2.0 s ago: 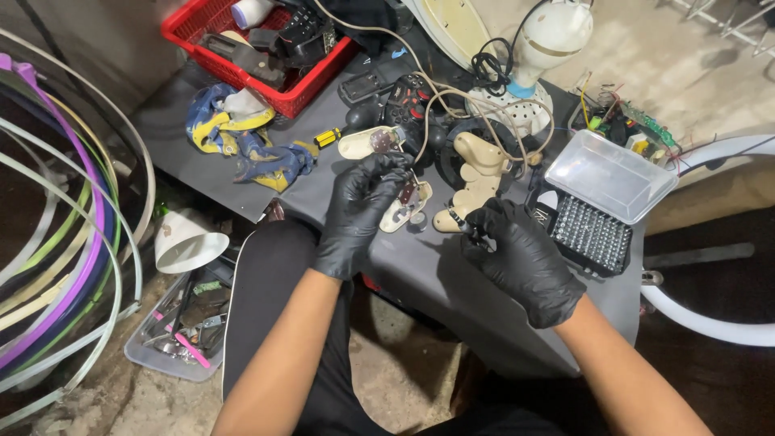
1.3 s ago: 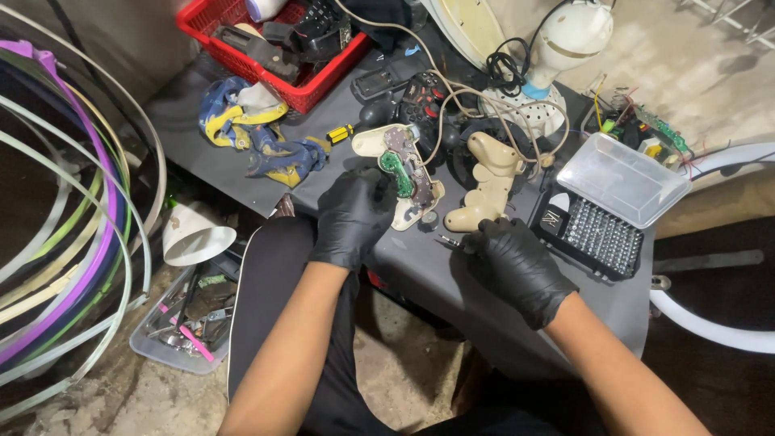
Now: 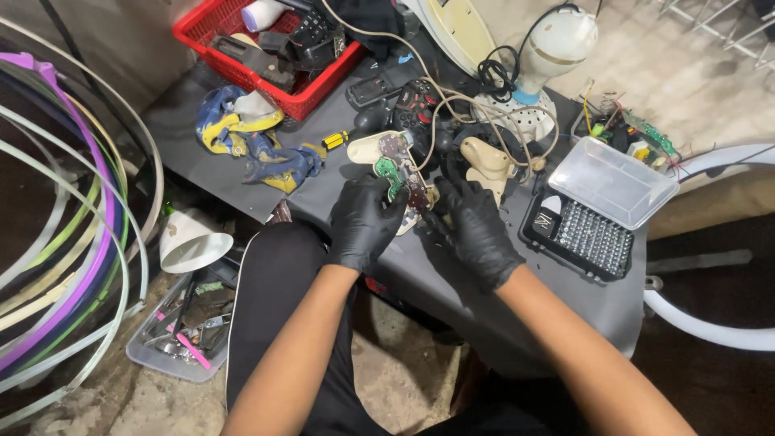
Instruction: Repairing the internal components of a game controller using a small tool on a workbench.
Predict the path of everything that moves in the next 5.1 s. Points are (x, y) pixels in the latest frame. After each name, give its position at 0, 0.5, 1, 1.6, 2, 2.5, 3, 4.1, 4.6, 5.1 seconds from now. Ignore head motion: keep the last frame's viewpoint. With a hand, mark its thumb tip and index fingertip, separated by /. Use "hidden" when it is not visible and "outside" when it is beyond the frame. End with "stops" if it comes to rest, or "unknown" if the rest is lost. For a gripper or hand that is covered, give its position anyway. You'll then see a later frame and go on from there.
cream controller half with circuit boards: (400, 173) (426, 167) (428, 167) (430, 165) (433, 165) stops
left hand: (401, 193)/(392, 202) (423, 180)/(414, 181) (432, 184)/(436, 177) (432, 182)/(429, 166) (441, 180)/(432, 158) (439, 184)/(433, 162) (439, 186)/(432, 162) (451, 188)/(441, 169) (452, 188)/(442, 166) (452, 194)/(441, 170)
right hand: (423, 218)/(430, 175) (433, 193)/(440, 170) (441, 180)/(454, 161) (433, 221)/(447, 215) (435, 222)/(446, 217) (439, 223)/(447, 214) (452, 213)/(458, 211) (448, 220)/(457, 214) (451, 213)/(457, 210) (452, 213)/(462, 210)

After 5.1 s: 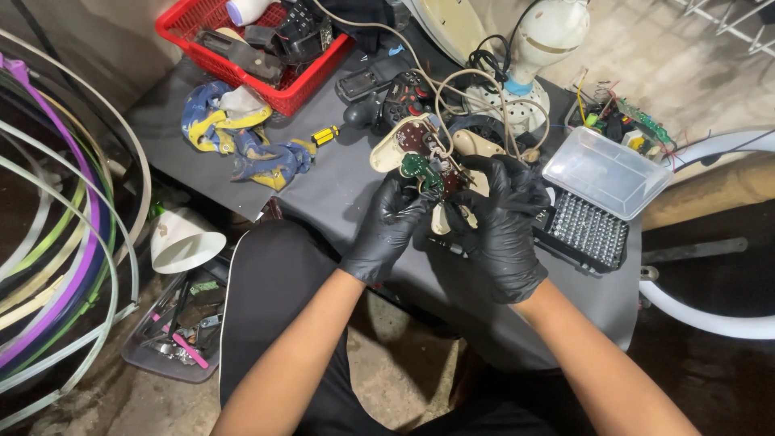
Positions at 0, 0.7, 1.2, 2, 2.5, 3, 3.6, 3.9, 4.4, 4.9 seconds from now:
left hand: (442, 191)/(431, 165) (440, 189)/(432, 168) (428, 193)/(427, 177) (426, 189)/(425, 172) (426, 190)/(427, 176) (430, 186)/(429, 170) (430, 190)/(429, 175) (431, 190)/(430, 174) (436, 193)/(432, 175) (436, 201)/(430, 182)

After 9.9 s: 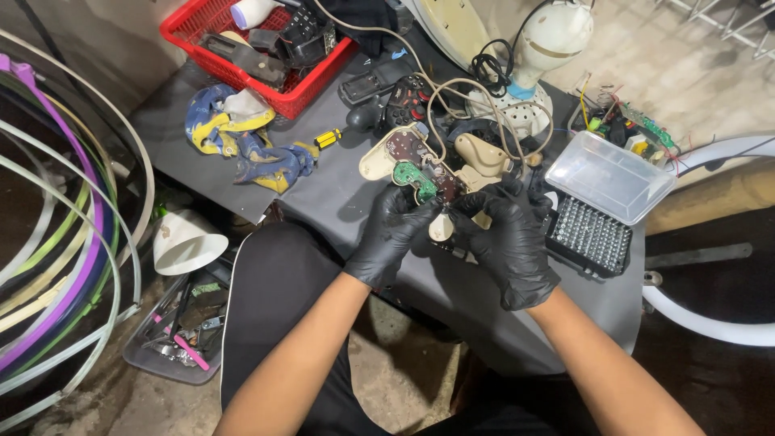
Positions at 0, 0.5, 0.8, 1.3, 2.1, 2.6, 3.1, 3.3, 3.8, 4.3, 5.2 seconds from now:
right hand: (449, 216)/(456, 210) (453, 214)/(459, 210) (451, 215)/(458, 213) (444, 214)/(456, 208) (446, 218)/(461, 215) (442, 215)/(459, 209) (443, 220)/(459, 219) (441, 223)/(457, 219) (443, 224)/(459, 219) (438, 226)/(451, 218) (439, 229)/(452, 218)

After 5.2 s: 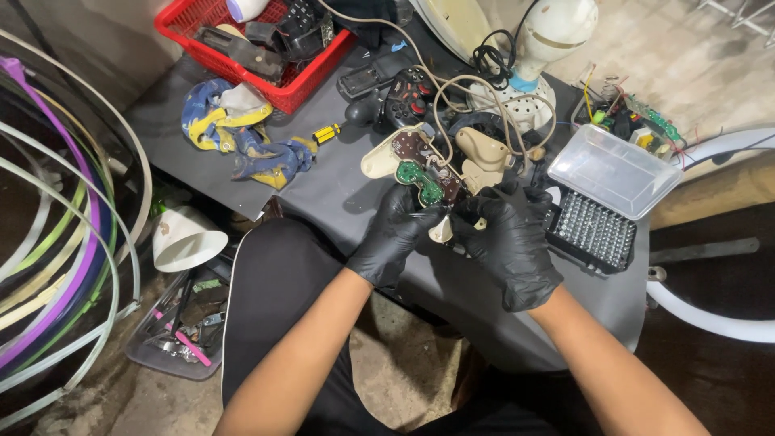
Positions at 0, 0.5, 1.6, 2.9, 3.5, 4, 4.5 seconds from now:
silver and black precision screwdriver: (464, 249) (464, 249) (464, 249) (501, 264) (492, 251) (474, 259) (470, 257)
left hand: (446, 209)/(443, 182) (445, 207)/(442, 180) (434, 204)/(431, 183) (431, 203)/(425, 179) (431, 204)/(425, 179) (436, 203)/(429, 175) (438, 203)/(431, 173)
right hand: (439, 226)/(452, 215) (439, 218)/(455, 213) (475, 226)/(480, 216) (504, 252)/(513, 241) (489, 263)/(491, 253) (451, 265)/(454, 260) (465, 268)/(467, 266)

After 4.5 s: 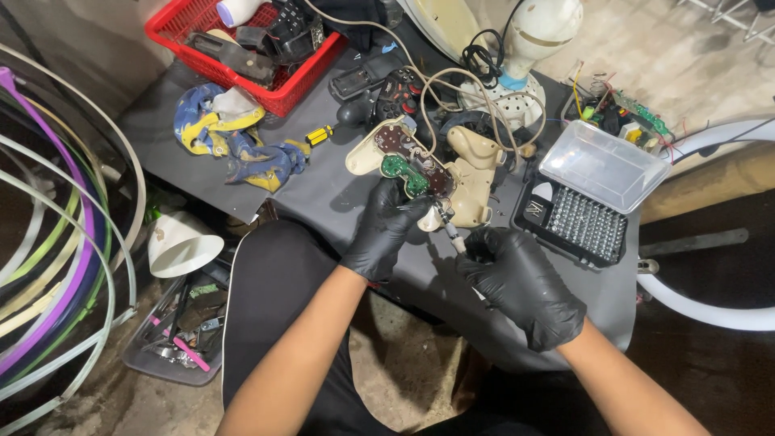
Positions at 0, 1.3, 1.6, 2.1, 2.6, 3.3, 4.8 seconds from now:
cream controller half with circuit boards: (411, 166) (409, 165) (407, 164) (408, 162) (409, 164) (408, 163) (379, 161)
silver and black precision screwdriver: (463, 251) (463, 249) (471, 245) (488, 225) (473, 209) (456, 207) (511, 203)
left hand: (431, 200)/(424, 171) (428, 198)/(421, 172) (420, 199)/(413, 177) (420, 194)/(415, 176) (425, 196)/(419, 172) (425, 194)/(419, 170) (451, 195)/(455, 179)
right hand: (460, 264)/(462, 262) (462, 261)/(466, 262) (467, 259)/(473, 261) (488, 236)/(487, 228) (426, 211)/(434, 208) (425, 209)/(433, 203) (455, 214)/(466, 206)

